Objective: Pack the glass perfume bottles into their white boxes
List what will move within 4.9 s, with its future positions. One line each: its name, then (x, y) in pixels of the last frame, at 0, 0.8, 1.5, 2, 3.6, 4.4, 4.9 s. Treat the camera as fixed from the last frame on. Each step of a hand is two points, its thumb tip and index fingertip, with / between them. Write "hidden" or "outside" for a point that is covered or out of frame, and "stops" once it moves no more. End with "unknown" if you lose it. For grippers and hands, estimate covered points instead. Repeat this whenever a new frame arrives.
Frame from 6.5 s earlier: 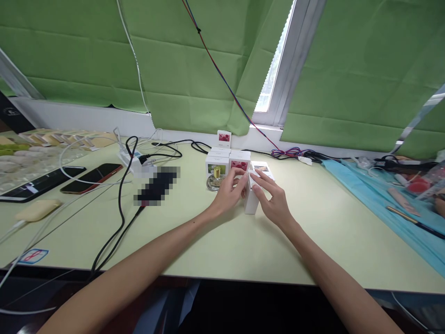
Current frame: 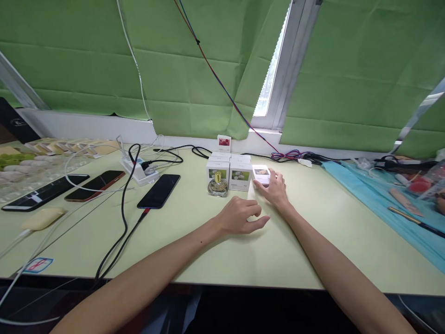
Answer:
white box with brown picture: (261, 174) (262, 175) (269, 174) (267, 173) (257, 179) (252, 179) (250, 183)
left hand: (267, 217)/(253, 221) (270, 224)/(252, 227) (271, 224)/(252, 229) (270, 221)/(252, 227) (260, 197)/(252, 164) (261, 196)/(247, 159) unknown
right hand: (255, 181)/(268, 169) (259, 185)/(269, 172) (261, 194)/(274, 173) (261, 194)/(271, 175) (258, 191)/(258, 166) (261, 198)/(253, 174) (261, 204)/(248, 182)

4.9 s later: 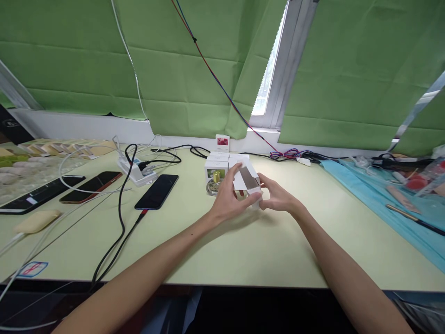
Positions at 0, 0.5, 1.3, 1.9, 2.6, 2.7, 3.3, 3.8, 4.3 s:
white box with brown picture: (248, 183) (249, 185) (253, 194) (255, 196) (258, 199) (259, 198) (256, 197) stops
right hand: (260, 203)/(247, 182) (261, 204)/(248, 182) (259, 189)/(256, 160) (253, 187)/(255, 159) (251, 199)/(252, 181) (250, 200)/(252, 182) (248, 212)/(250, 185) (246, 212)/(248, 188) (246, 212)/(247, 190)

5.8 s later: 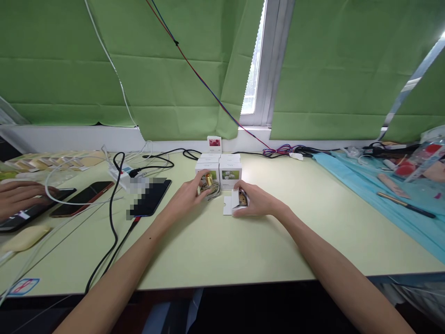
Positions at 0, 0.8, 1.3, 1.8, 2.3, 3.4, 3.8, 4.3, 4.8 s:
glass perfume bottle with gold cap: (209, 186) (211, 188) (211, 188) (213, 185) (216, 189) (218, 191) stops
left hand: (211, 189)/(210, 172) (214, 192)/(213, 176) (214, 193)/(213, 176) (214, 182)/(200, 172) (217, 183)/(201, 177) (221, 187)/(205, 180) (223, 188)/(207, 182) (224, 189)/(209, 184) (225, 190)/(211, 186)
right hand: (235, 215)/(236, 194) (234, 214)/(237, 194) (234, 214)/(236, 194) (230, 209)/(235, 186) (228, 210)/(233, 186) stops

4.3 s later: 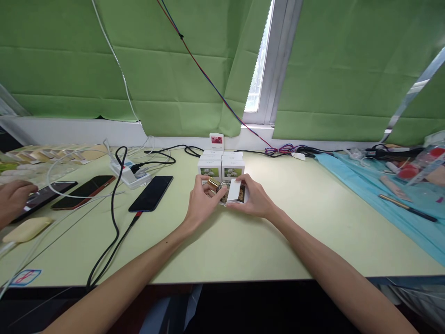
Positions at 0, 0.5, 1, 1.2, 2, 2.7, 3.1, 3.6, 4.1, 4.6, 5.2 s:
left hand: (226, 187)/(211, 181) (227, 187)/(213, 183) (227, 188)/(215, 184) (227, 188)/(218, 183) (220, 186)/(219, 191) (220, 186)/(218, 191) (222, 186)/(221, 192) (224, 188)/(224, 194) stops

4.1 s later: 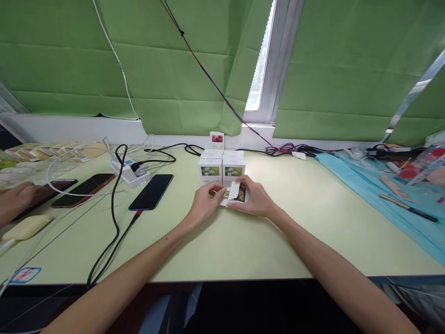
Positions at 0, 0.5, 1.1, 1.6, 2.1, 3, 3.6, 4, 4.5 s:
glass perfume bottle with gold cap: (227, 194) (227, 193) hidden hidden hidden (231, 186) (231, 184) (233, 185) hidden
left hand: (226, 189)/(226, 193) (228, 191)/(228, 194) (228, 190)/(227, 192) (229, 191)/(228, 192) (228, 193)/(231, 191) (222, 180)/(221, 177) (234, 196)/(225, 172) (235, 197)/(229, 173) (236, 196)/(235, 174)
right hand: (229, 206)/(236, 184) (229, 205)/(236, 185) (228, 205)/(235, 184) (228, 205)/(235, 184) (228, 205)/(236, 183) (229, 199)/(243, 177) stops

